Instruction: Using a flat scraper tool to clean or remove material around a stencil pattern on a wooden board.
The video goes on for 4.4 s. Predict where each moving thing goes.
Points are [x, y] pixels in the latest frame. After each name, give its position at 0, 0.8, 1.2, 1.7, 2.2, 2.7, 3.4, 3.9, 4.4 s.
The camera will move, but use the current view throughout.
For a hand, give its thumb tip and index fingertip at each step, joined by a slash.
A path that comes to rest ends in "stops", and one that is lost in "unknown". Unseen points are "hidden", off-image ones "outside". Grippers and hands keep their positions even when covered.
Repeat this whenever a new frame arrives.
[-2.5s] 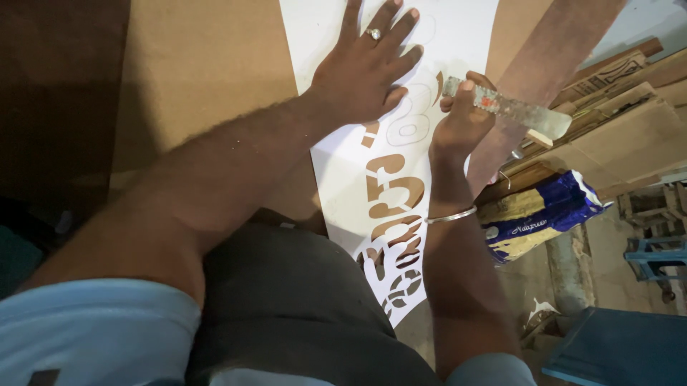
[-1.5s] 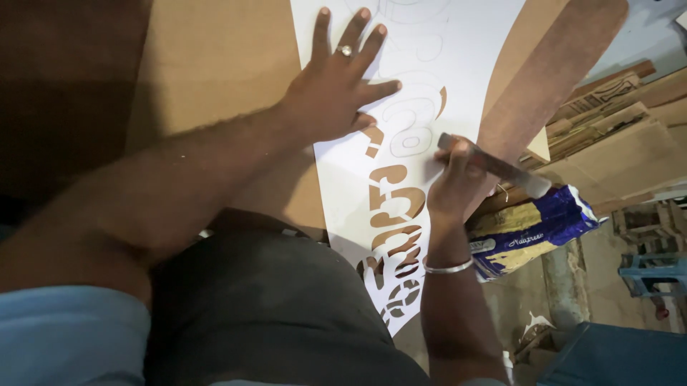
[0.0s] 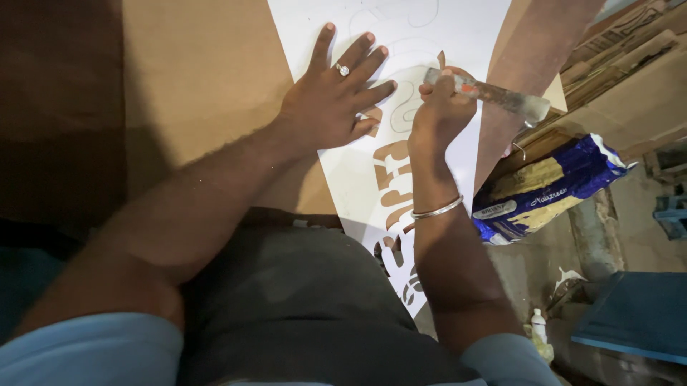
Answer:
flat metal scraper blade: [487, 94] [488, 88] [483, 91] [470, 97] [469, 105] [484, 105] [478, 103] [467, 107] [465, 107]
right hand: [447, 76]/[442, 69] [444, 74]/[443, 68] [437, 77]/[436, 72] [424, 86]/[420, 81] [429, 92]/[422, 91] [445, 90]/[442, 81] [436, 90]/[434, 83] [425, 94]/[419, 91] [424, 95]/[418, 92]

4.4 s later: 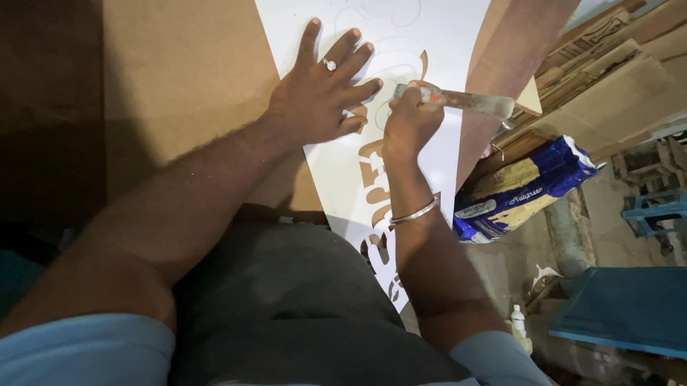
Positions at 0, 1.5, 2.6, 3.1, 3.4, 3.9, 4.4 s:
flat metal scraper blade: [454, 100] [461, 139] [462, 134] [456, 133] [458, 131] [462, 142] [464, 139]
right hand: [414, 89]/[408, 85] [431, 117]/[428, 113] [426, 119]/[423, 114] [420, 122]/[415, 114] [419, 120]/[413, 114] [430, 124]/[426, 118] [429, 123]/[421, 121]

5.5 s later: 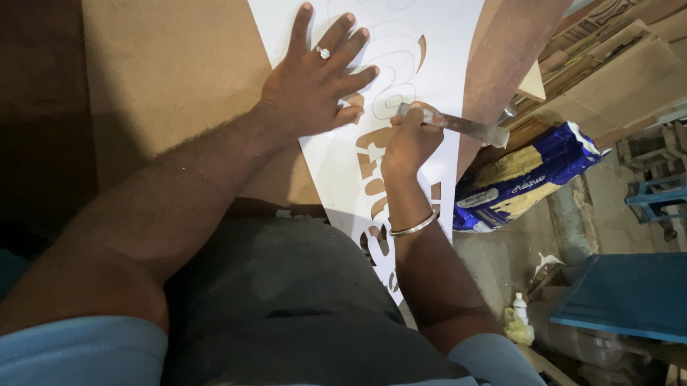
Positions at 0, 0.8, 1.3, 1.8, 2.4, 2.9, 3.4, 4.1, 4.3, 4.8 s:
flat metal scraper blade: [454, 123] [434, 129] [436, 126] [429, 127] [424, 126] [433, 134] [435, 134] [435, 132] [432, 131] [424, 132]
right hand: [415, 112]/[408, 107] [398, 112]/[393, 105] [398, 110]/[394, 102] [390, 112]/[388, 105] [383, 114]/[376, 106] [395, 118]/[388, 110] [398, 117]/[390, 113] [397, 114]/[394, 108] [393, 117]/[387, 112] [383, 120]/[379, 111]

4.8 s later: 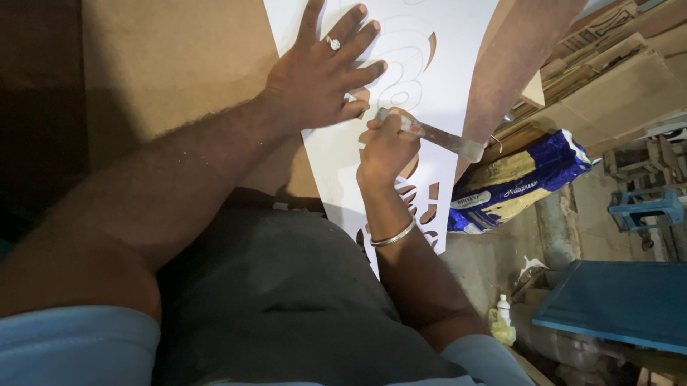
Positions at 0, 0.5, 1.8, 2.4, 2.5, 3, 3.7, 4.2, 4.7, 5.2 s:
flat metal scraper blade: [430, 133] [433, 134] [483, 66] [480, 48] [479, 48] [471, 63] [465, 82] [459, 93] [453, 100] [450, 99]
right hand: [391, 118]/[387, 108] [396, 120]/[391, 112] [431, 63]/[428, 59] [427, 56]/[424, 55] [424, 56]/[422, 57] [417, 64]/[412, 68] [414, 73]/[415, 73] [412, 80]/[408, 76] [407, 86]/[399, 84] [404, 86]/[394, 87]

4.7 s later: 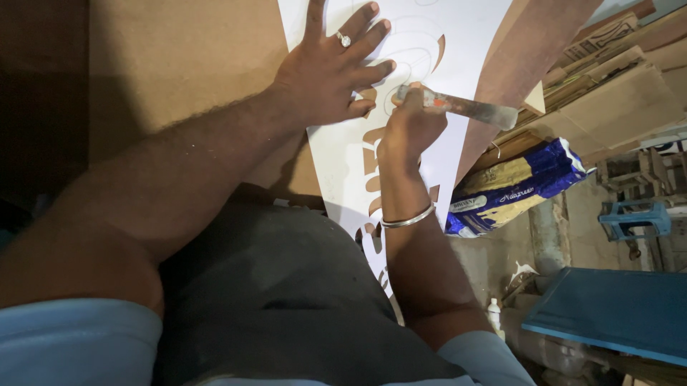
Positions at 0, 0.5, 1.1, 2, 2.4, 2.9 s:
flat metal scraper blade: [457, 106] [454, 105] [453, 104] [446, 101] [464, 135] [412, 223]
right hand: [413, 90]/[405, 87] [411, 90]/[400, 90] [409, 93]/[407, 96] [400, 97]/[394, 104] [421, 118]/[414, 116] [401, 239]/[392, 230]

